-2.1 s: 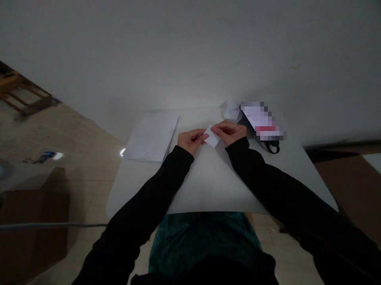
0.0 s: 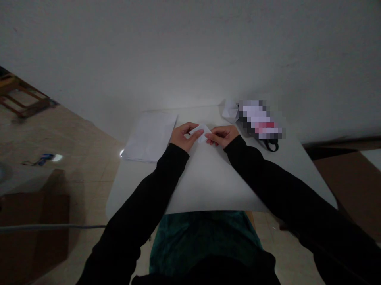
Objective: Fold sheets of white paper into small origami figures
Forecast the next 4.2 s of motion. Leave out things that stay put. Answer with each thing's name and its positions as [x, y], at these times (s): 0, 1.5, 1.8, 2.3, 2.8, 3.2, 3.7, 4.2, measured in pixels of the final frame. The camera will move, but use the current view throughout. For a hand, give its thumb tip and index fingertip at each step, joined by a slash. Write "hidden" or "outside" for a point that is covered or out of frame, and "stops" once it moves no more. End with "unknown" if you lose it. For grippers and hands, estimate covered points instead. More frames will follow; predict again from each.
small folded white origami figure: [201, 132] [209, 145] [211, 144] [214, 145] [212, 146] [210, 146] [206, 147] [196, 148]
left hand: [203, 131]/[200, 129] [212, 146]/[207, 143] [216, 146]/[214, 143] [213, 145]/[213, 143] [214, 147]/[213, 144] [209, 148]/[210, 146] [204, 144]/[208, 145] [194, 143]/[197, 145]
right hand: [205, 135]/[207, 139] [222, 147]/[223, 147] [222, 147]/[222, 145] [222, 145]/[222, 145] [220, 146]/[220, 145] [215, 147]/[210, 146] [210, 146]/[212, 148] [199, 150]/[199, 149]

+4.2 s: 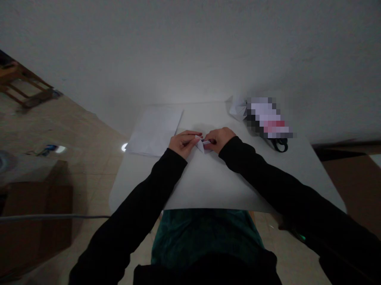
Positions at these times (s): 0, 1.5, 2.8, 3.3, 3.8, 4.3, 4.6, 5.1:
small folded white origami figure: [201, 145] [196, 142] [200, 140] [194, 147] [198, 145] [197, 140] [192, 139] [203, 140]
left hand: [199, 139]/[202, 142] [172, 123]/[203, 118] [190, 126]/[201, 127] [179, 123]/[206, 126] [185, 125]/[204, 128] [204, 137]/[189, 130] [192, 135]/[191, 130] [197, 127]/[202, 117]
right hand: [203, 147]/[203, 146] [193, 144]/[197, 145] [198, 141]/[199, 144] [190, 148]/[191, 145] [194, 146]/[200, 151] [198, 143]/[199, 146] [192, 146]/[193, 146] [197, 138]/[199, 135]

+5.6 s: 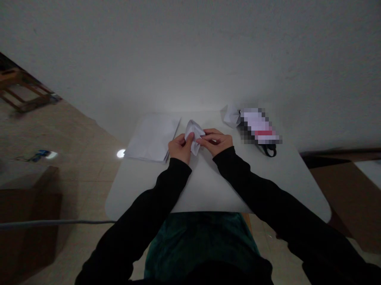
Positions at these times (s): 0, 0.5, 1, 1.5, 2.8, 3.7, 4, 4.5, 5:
small folded white origami figure: [194, 135] [200, 138] [203, 142] [206, 144] [202, 148] [202, 139] [202, 139] [201, 138] [202, 143]
left hand: [195, 134]/[195, 139] [198, 136]/[197, 132] [200, 134]/[201, 133] [204, 135]/[203, 134] [202, 140]/[200, 139] [201, 138]/[200, 137] [203, 140]/[200, 141] [199, 138]/[198, 136] [198, 136]/[199, 132]
right hand: [197, 141]/[199, 139] [202, 136]/[202, 135] [204, 133]/[205, 134] [207, 134]/[207, 134] [204, 138]/[206, 139] [203, 137]/[206, 139] [205, 138]/[206, 140] [202, 135]/[204, 144] [203, 135]/[203, 137]

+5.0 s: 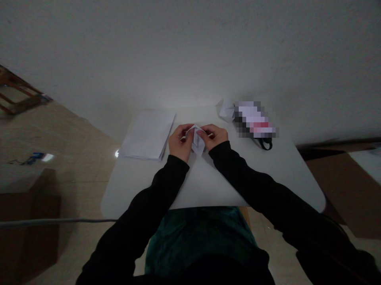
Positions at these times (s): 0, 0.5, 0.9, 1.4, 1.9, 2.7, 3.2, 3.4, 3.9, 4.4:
small folded white origami figure: [197, 139] [200, 142] [200, 139] [197, 135] [204, 122] [210, 115] stops
left hand: [193, 131]/[194, 127] [197, 132]/[197, 131] [199, 134]/[198, 131] [194, 135]/[193, 131] [199, 129]/[196, 119] [168, 105]/[166, 103] [165, 139]/[149, 120] [167, 144]/[153, 127] [154, 132]/[148, 135] [152, 135]/[150, 132]
right hand: [197, 131]/[198, 132] [201, 130]/[200, 130] [202, 129]/[203, 130] [198, 134]/[202, 131] [206, 128]/[215, 124] [213, 123]/[211, 119] [213, 126]/[207, 124] [211, 126]/[204, 127] stops

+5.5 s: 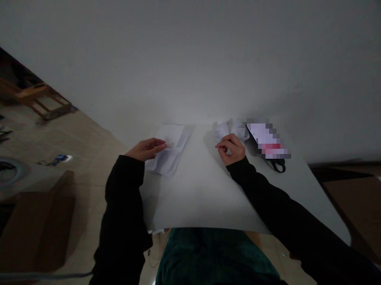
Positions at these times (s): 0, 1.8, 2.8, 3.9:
white paper sheet: [166, 150] [169, 149] [166, 150] [196, 155]
left hand: [166, 147]/[165, 144] [184, 155]/[176, 151] [178, 155]/[175, 152] [191, 149]/[189, 147]
right hand: [222, 146]/[217, 148] [188, 152]/[181, 152] [185, 155]/[178, 154] [207, 150]/[209, 149]

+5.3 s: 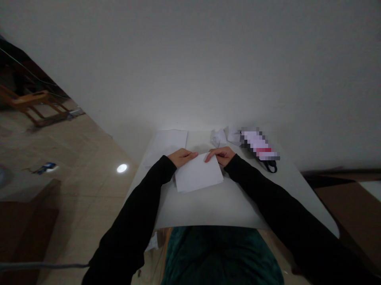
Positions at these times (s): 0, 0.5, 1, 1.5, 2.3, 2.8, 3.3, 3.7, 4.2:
white paper sheet: [198, 172] [200, 170] [206, 146] [206, 153] [208, 154] [205, 155] [205, 156] [204, 157] [206, 160]
left hand: [199, 156]/[194, 166] [201, 156]/[195, 163] [194, 140]/[194, 144] [195, 143]/[190, 147] [202, 142]/[197, 147] [201, 143]/[195, 149] [200, 142]/[192, 149] [199, 142]/[191, 149] [200, 143]/[195, 142]
right hand: [209, 158]/[207, 162] [210, 153]/[207, 148] [212, 147]/[211, 143] [210, 151]/[216, 155] [216, 148]/[211, 146] [209, 141]/[205, 141] [207, 139]/[204, 142] [207, 139]/[203, 143] [212, 136]/[209, 139]

